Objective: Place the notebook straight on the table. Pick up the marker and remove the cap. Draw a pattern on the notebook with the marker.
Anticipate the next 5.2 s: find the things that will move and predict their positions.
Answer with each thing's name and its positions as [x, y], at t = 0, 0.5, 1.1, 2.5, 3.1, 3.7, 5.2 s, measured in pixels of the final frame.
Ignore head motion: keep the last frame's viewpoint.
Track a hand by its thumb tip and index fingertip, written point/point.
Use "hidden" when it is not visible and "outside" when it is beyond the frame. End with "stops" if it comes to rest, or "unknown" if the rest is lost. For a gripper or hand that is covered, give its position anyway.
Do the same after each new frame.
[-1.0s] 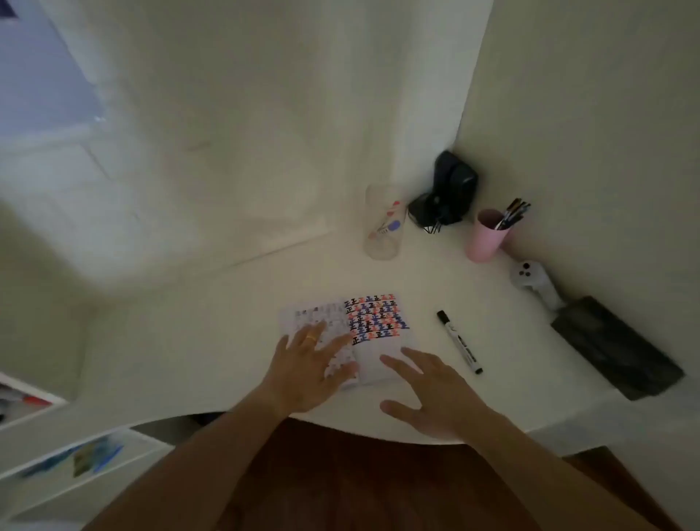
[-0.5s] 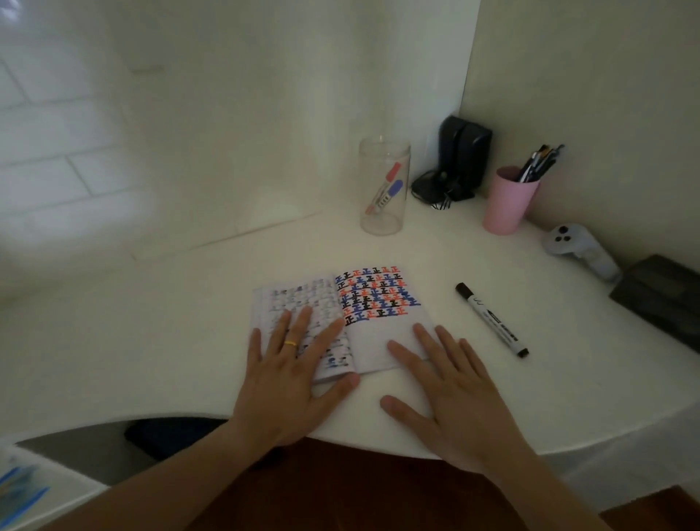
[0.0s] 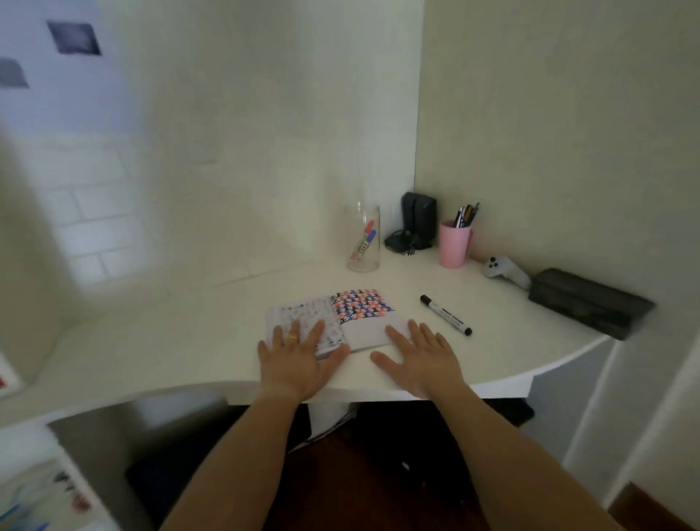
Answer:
black marker with white barrel: [446, 315] [446, 315] [419, 309] [387, 276] [404, 278] [416, 299] [414, 300]
black marker cap: [425, 300] [425, 300] [409, 302] [365, 291] [355, 292] [354, 309] [354, 307]
left hand: [346, 350]/[320, 322] [350, 333]/[329, 324] [358, 307]/[355, 301] [369, 290]/[362, 301] [359, 289]/[359, 293] [361, 310]/[360, 306] [361, 307]/[360, 303]
right hand: [375, 353]/[388, 324] [389, 343]/[394, 322] [420, 321]/[404, 306] [374, 278]/[369, 287] [389, 278]/[386, 276] [396, 308]/[396, 310] [395, 311]/[394, 313]

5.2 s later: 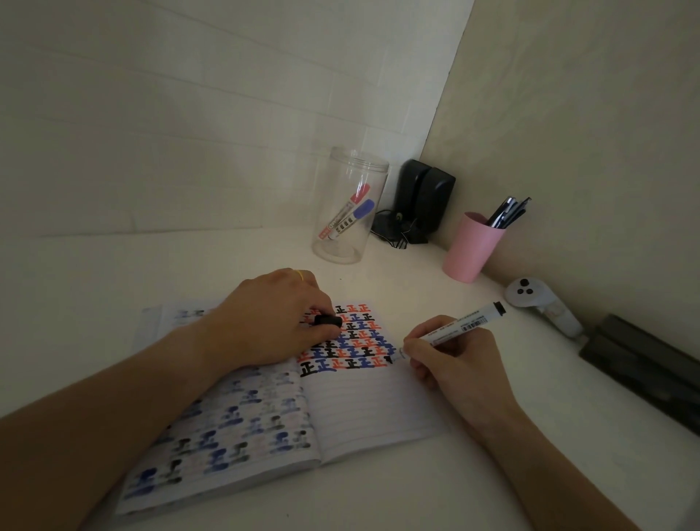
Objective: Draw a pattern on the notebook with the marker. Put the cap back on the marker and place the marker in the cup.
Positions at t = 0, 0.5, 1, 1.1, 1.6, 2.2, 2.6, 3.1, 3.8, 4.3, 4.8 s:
black marker with white barrel: [448, 332] [451, 332] [461, 319] [462, 317] [429, 284] [414, 279] [396, 275] [392, 290] [374, 238] [363, 145] [357, 206]
black marker cap: [327, 321] [329, 320] [333, 312] [328, 317] [338, 299] [336, 284] [340, 275] [334, 275] [327, 247] [347, 168] [349, 235]
left hand: [346, 327]/[340, 314] [346, 327]/[340, 315] [351, 320]/[345, 307] [346, 322]/[338, 311] [339, 295]/[320, 313] [344, 289]/[339, 282] [343, 281]/[345, 264] [336, 275]/[339, 275] [310, 248]/[306, 263] [302, 249]/[298, 235] [309, 256]/[302, 243]
right hand: [407, 345]/[406, 350] [409, 349]/[407, 353] [418, 336]/[420, 340] [418, 327]/[420, 331] [408, 270]/[401, 259] [409, 276]/[393, 272] [393, 276]/[387, 270] [391, 299]/[381, 284] [393, 234]/[410, 214] [378, 127]/[378, 115] [366, 154]/[365, 146]

